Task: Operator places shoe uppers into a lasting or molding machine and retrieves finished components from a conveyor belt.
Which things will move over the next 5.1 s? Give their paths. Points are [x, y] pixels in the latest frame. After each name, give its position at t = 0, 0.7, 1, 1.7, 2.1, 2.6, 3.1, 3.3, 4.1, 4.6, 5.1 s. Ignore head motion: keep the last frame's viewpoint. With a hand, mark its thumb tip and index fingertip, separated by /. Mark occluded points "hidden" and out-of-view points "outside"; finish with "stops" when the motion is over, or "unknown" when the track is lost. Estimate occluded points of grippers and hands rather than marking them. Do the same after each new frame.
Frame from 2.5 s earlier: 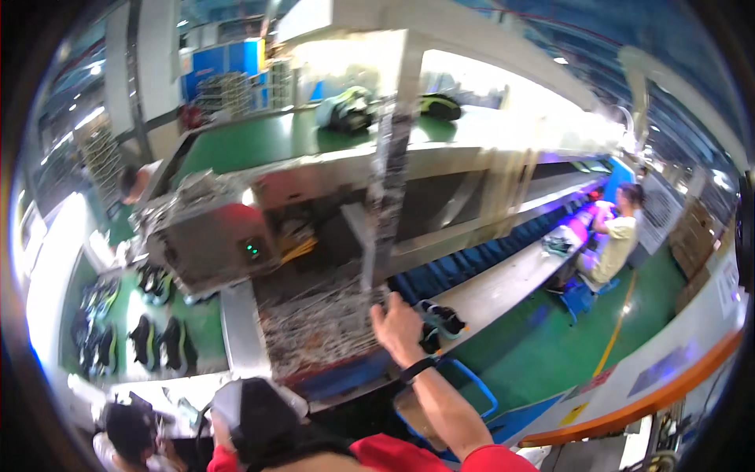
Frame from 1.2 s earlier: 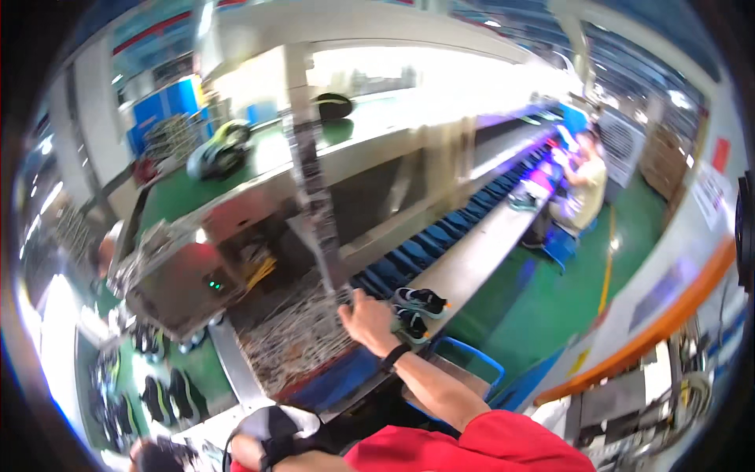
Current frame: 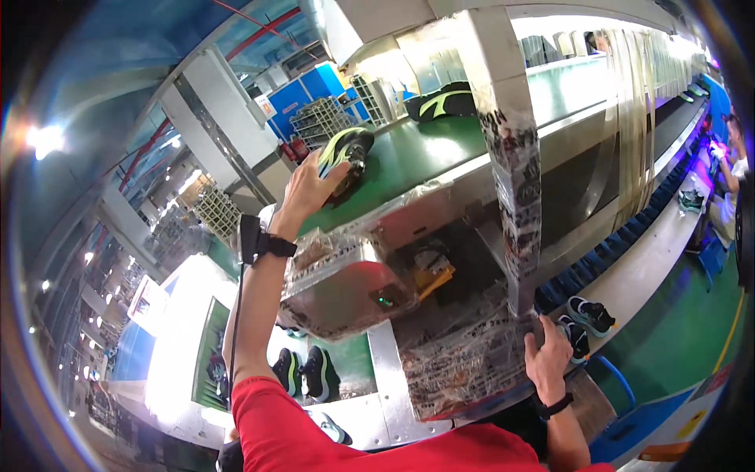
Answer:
black sneaker with lime and blue sole: [346, 159] [335, 182] [373, 169] [344, 167] [281, 251] [469, 361] [483, 350] [478, 343] outside hidden hidden
left hand: [347, 166]/[319, 151] [350, 168]/[338, 144] [374, 187]/[374, 128] [351, 189]/[333, 126] [247, 292]/[227, 215] [440, 335]/[459, 338] [451, 374]/[449, 348] [443, 379]/[443, 358] outside unknown
right hand: [531, 336]/[545, 316] [527, 336]/[539, 321] [528, 336]/[542, 319] [525, 334]/[539, 317] [501, 344]/[531, 306] [474, 420]/[505, 380] [490, 375]/[521, 311] [484, 366]/[498, 324] unknown

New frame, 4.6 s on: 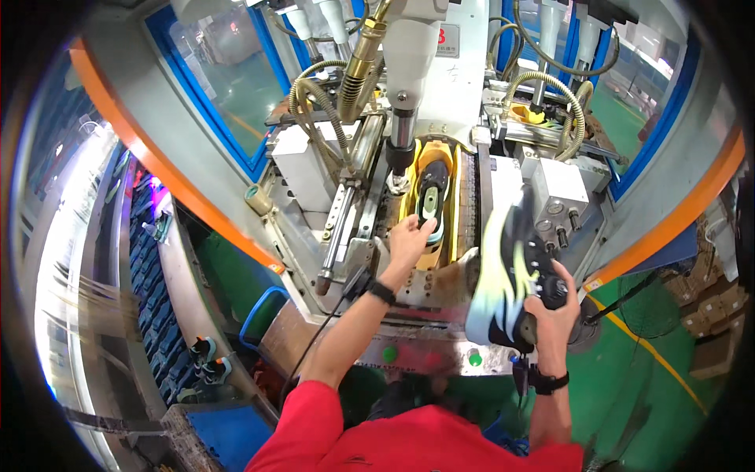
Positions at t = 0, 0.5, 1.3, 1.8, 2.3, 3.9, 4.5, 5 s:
black sneaker with lime and blue sole: [519, 277] [534, 205] [435, 210] [431, 199] [431, 199] hidden hidden hidden
black sneaker with lime and blue sole: [433, 198] [442, 210] [288, 345] [329, 378] [338, 395] outside outside hidden
left hand: [430, 223]/[422, 222] [425, 218]/[425, 221] [275, 391]/[275, 382] [308, 422]/[314, 420] [325, 439]/[327, 435] outside outside outside
right hand: [532, 300]/[551, 265] [545, 199]/[555, 183] [430, 203]/[442, 180] [373, 350]/[371, 342] [376, 353]/[373, 342] unknown

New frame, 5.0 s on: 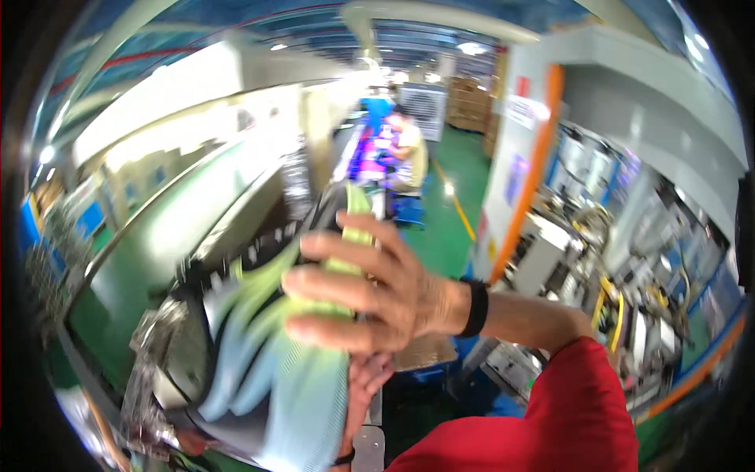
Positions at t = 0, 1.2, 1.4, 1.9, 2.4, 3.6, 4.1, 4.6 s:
black sneaker with lime and blue sole: [277, 342] [628, 387] [644, 383] [600, 328] [601, 314] [606, 319] hidden hidden
black sneaker with lime and blue sole: hidden [614, 304] [608, 309] [591, 306] [505, 329] [510, 391] outside outside
left hand: [310, 376]/[357, 345] [603, 322]/[594, 317] [597, 322]/[593, 316] [563, 320]/[561, 322] [483, 369]/[480, 339] [496, 414]/[491, 416] outside outside
right hand: [314, 316]/[289, 320] [644, 383]/[653, 380] [658, 373]/[667, 371] [615, 305]/[621, 308] [604, 312]/[620, 302] [515, 389]/[516, 382] [459, 323]/[455, 313] [350, 277]/[356, 277]

